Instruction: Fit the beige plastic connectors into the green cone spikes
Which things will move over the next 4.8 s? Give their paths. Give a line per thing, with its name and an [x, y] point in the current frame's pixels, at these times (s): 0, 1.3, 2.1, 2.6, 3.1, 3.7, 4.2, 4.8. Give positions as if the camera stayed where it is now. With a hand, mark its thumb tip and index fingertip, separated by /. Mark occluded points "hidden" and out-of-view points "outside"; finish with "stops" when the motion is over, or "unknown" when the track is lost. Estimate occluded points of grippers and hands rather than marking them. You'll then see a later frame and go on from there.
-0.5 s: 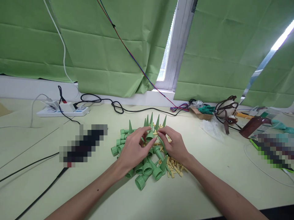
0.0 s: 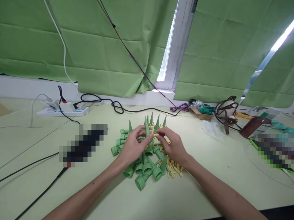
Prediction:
green cone spike: [148, 131] [147, 133] [149, 136] [149, 137] [148, 135] stops
left hand: [154, 134]/[152, 130] [156, 136]/[155, 137] stops
right hand: [159, 135]/[155, 134] [159, 135]/[156, 135] [159, 134]/[159, 141] [158, 135]/[162, 145] [158, 137]/[156, 137] [158, 136]/[157, 138] [158, 136]/[162, 144] [158, 137]/[158, 140]

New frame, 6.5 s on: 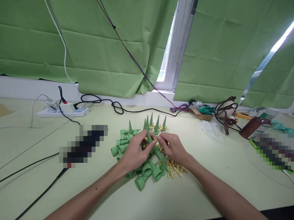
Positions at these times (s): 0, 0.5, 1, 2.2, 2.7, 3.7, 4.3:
green cone spike: [149, 137] [151, 144] [152, 147] [153, 147] [154, 148] stops
left hand: [156, 140]/[156, 140] [155, 144]/[159, 143] [152, 145]/[159, 143] [151, 145]/[159, 145] [152, 146]/[159, 146] [150, 147]/[160, 148] [149, 147]/[160, 147]

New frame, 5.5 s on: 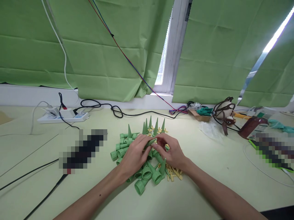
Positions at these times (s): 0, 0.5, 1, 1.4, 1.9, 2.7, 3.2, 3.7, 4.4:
green cone spike: [153, 142] [157, 138] [163, 134] [162, 135] [161, 136] [160, 136] hidden hidden hidden
left hand: [151, 144]/[155, 142] [152, 143]/[153, 134] [152, 144]/[153, 147] [152, 145]/[154, 147] [151, 144]/[153, 145] [148, 142]/[150, 142] [142, 136]/[145, 134] [140, 139]/[147, 135] [150, 143]/[154, 142]
right hand: [154, 145]/[154, 141] [161, 137]/[160, 138] [165, 130]/[165, 133] [164, 131]/[164, 135] [164, 132]/[161, 134] [163, 131]/[161, 126] [153, 144]/[154, 145] [152, 153]/[155, 153] [156, 141]/[158, 146]

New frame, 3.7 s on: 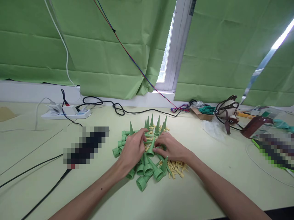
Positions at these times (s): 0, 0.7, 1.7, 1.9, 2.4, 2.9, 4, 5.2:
green cone spike: hidden [161, 148] [152, 135] [150, 134] [149, 135] [150, 135] [147, 134] [148, 137]
left hand: [142, 137]/[149, 133] [152, 141]/[156, 139] [154, 138]/[151, 144] [153, 136]/[149, 142] [152, 137]/[148, 141] [153, 139]/[150, 139] [148, 138]/[144, 139] [151, 141]/[148, 137]
right hand: [154, 150]/[156, 150] [157, 139]/[159, 144] [158, 135]/[162, 143] [159, 136]/[159, 142] [158, 143]/[156, 143] [158, 146]/[156, 145] [158, 143]/[156, 145] [159, 145]/[157, 147]

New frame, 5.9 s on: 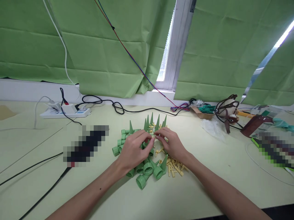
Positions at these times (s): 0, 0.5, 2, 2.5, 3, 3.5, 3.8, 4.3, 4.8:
green cone spike: [145, 144] hidden hidden [144, 140] [145, 130] stops
left hand: [153, 139]/[152, 143] [154, 142]/[155, 142] [149, 136]/[148, 128] [149, 139]/[148, 139] [150, 132]/[145, 138] [151, 132]/[146, 137] stops

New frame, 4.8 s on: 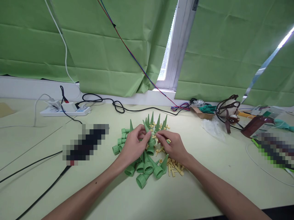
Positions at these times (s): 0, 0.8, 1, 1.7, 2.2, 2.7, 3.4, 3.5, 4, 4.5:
green cone spike: [147, 130] [147, 130] [147, 130] [148, 131] [148, 131] [150, 133] [150, 132] [150, 133] [150, 132] [153, 135]
left hand: [152, 132]/[147, 136] [153, 133]/[147, 138] [153, 133]/[147, 138] [153, 133]/[147, 138] [154, 133]/[147, 138] [155, 136]/[151, 138] [154, 135]/[150, 138] [154, 136]/[151, 139] [154, 135]/[150, 139] [155, 138]/[154, 139]
right hand: [158, 135]/[155, 139] [158, 134]/[157, 141] [157, 135]/[157, 141] [156, 137]/[156, 141] [156, 137]/[157, 143] [157, 137]/[159, 144] [157, 138]/[157, 143] [157, 137]/[158, 143] stops

